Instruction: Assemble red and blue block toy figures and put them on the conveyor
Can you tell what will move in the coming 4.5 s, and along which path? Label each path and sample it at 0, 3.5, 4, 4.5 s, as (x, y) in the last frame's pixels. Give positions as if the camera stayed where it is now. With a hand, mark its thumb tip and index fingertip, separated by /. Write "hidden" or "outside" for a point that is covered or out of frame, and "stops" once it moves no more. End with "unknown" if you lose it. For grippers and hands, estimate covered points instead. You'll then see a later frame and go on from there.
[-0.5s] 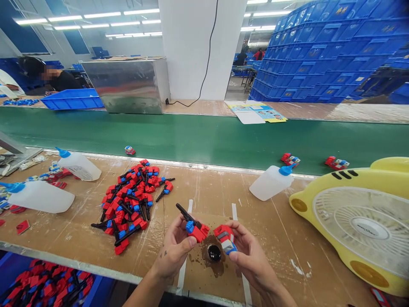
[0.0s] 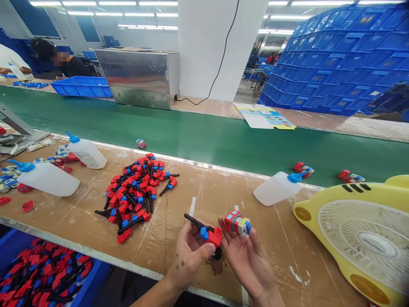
red and blue toy arm with black gun: (208, 233) (224, 155) stops
red, grey and blue toy torso: (237, 224) (230, 158) stops
red and blue toy arm with black gun: (170, 183) hidden (176, 208) (178, 201)
red, grey and blue toy torso: (141, 143) (141, 143) (181, 176) (294, 267)
left hand: (213, 245)/(206, 227) (179, 190)/(177, 185) (176, 217)/(177, 207) (188, 200)/(187, 206)
right hand: (252, 226)/(235, 218) (204, 196)/(205, 186) unknown

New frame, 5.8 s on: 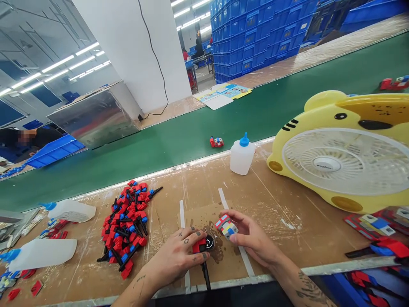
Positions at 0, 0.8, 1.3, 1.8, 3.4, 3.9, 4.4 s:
red and blue toy arm with black gun: (202, 251) (190, 218) (195, 170) (184, 146) (170, 164) stops
red, grey and blue toy torso: (226, 226) (207, 224) (202, 178) hidden (174, 164) stops
red and blue toy arm with black gun: (385, 248) (385, 248) (385, 248) (399, 248) hidden hidden hidden
red, grey and blue toy torso: (372, 226) (372, 226) (372, 226) (371, 222) hidden hidden outside
left hand: (199, 255)/(211, 255) (201, 227)/(201, 214) (206, 177)/(194, 166) (187, 149)/(182, 149) outside unknown
right hand: (230, 237)/(223, 212) (213, 234)/(209, 214) (211, 204)/(214, 181) (396, 247)/(406, 244) unknown

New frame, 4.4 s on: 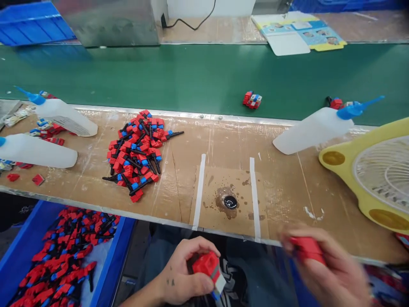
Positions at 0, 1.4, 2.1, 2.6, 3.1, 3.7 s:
red and blue toy arm with black gun: hidden (237, 209) (242, 227) (239, 233) (244, 239) (272, 264)
red, grey and blue toy torso: (210, 269) (206, 221) (219, 224) (219, 231) (224, 231) (246, 246)
left hand: (208, 290)/(216, 261) (209, 241)/(208, 208) (223, 249)/(218, 210) (227, 262)/(223, 217) (224, 248)/(227, 224) (233, 259)/(249, 264)

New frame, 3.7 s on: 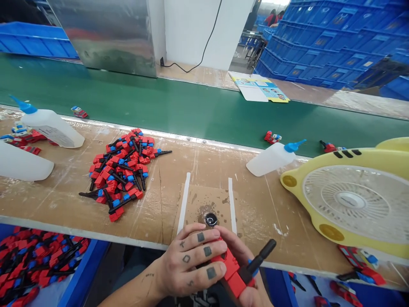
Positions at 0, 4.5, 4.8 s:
red and blue toy arm with black gun: (246, 276) (218, 166) (217, 170)
red, grey and blue toy torso: (225, 260) (209, 152) (208, 156)
right hand: (250, 302)/(213, 229) (227, 167)/(235, 117) (226, 170)/(228, 120)

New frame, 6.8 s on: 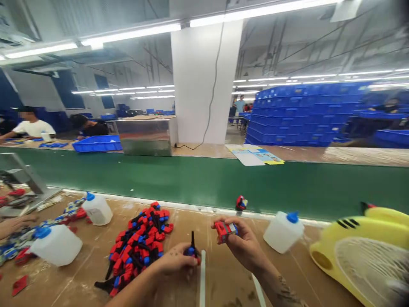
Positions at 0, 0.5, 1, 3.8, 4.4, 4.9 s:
red and blue toy arm with black gun: (192, 251) outside outside (230, 201) stops
red, grey and blue toy torso: (225, 230) outside outside (235, 204) stops
left hand: (200, 263)/(202, 259) outside outside (262, 251)/(251, 244) outside outside
right hand: (230, 238)/(224, 226) outside/(280, 300) outside outside outside outside

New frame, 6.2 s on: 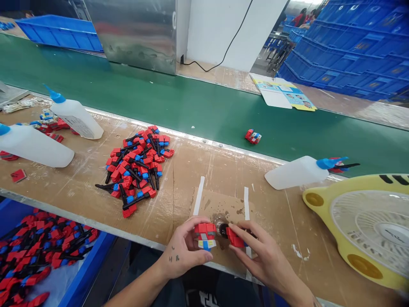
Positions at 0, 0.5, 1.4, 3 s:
red, grey and blue toy torso: (206, 235) (213, 240) (219, 254) (240, 264)
red and blue toy arm with black gun: (235, 238) (239, 240) (239, 256) (251, 293)
left hand: (214, 259)/(211, 223) (217, 265)/(214, 228) (225, 292)/(222, 242) (211, 273)/(215, 242)
right hand: (235, 243)/(227, 227) (239, 248)/(234, 229) (237, 270)/(232, 242) (246, 306)/(236, 259)

